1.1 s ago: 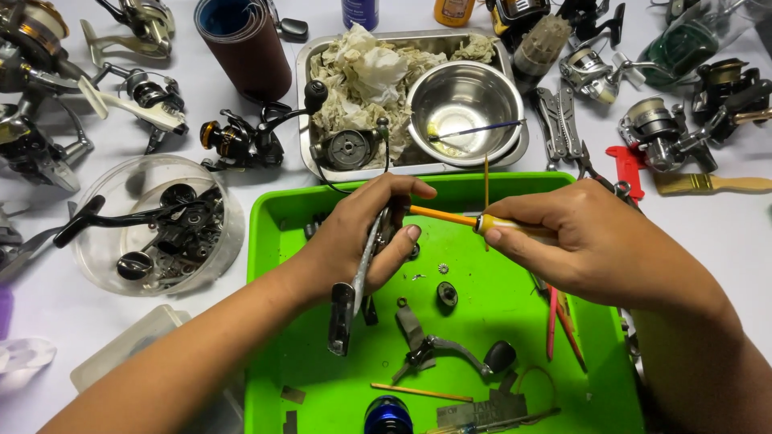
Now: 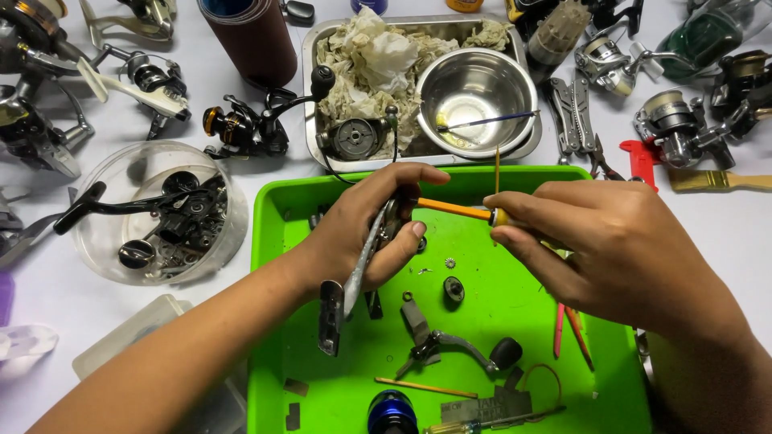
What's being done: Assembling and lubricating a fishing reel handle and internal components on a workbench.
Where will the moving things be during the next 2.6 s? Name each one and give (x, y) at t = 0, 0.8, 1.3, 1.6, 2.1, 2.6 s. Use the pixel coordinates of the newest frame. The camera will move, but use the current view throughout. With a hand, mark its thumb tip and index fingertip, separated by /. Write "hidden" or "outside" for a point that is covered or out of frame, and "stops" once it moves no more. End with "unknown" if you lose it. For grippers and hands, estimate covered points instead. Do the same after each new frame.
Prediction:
silver fishing reel body: (363, 256) (358, 248) (356, 241) (356, 241) (353, 232) (355, 232)
yellow-handled screwdriver with orange shaft: (497, 217) (492, 207) (493, 209) (493, 208) stops
left hand: (419, 224)/(443, 183) (413, 220)/(434, 173) (413, 218)/(433, 176) (414, 220)/(432, 183) (408, 215)/(427, 174) (408, 215)/(426, 176)
right hand: (499, 235)/(490, 207) (493, 219)/(499, 199) (510, 231)/(490, 198) (522, 234)/(494, 184) (527, 236)/(508, 159) (521, 226)/(496, 141)

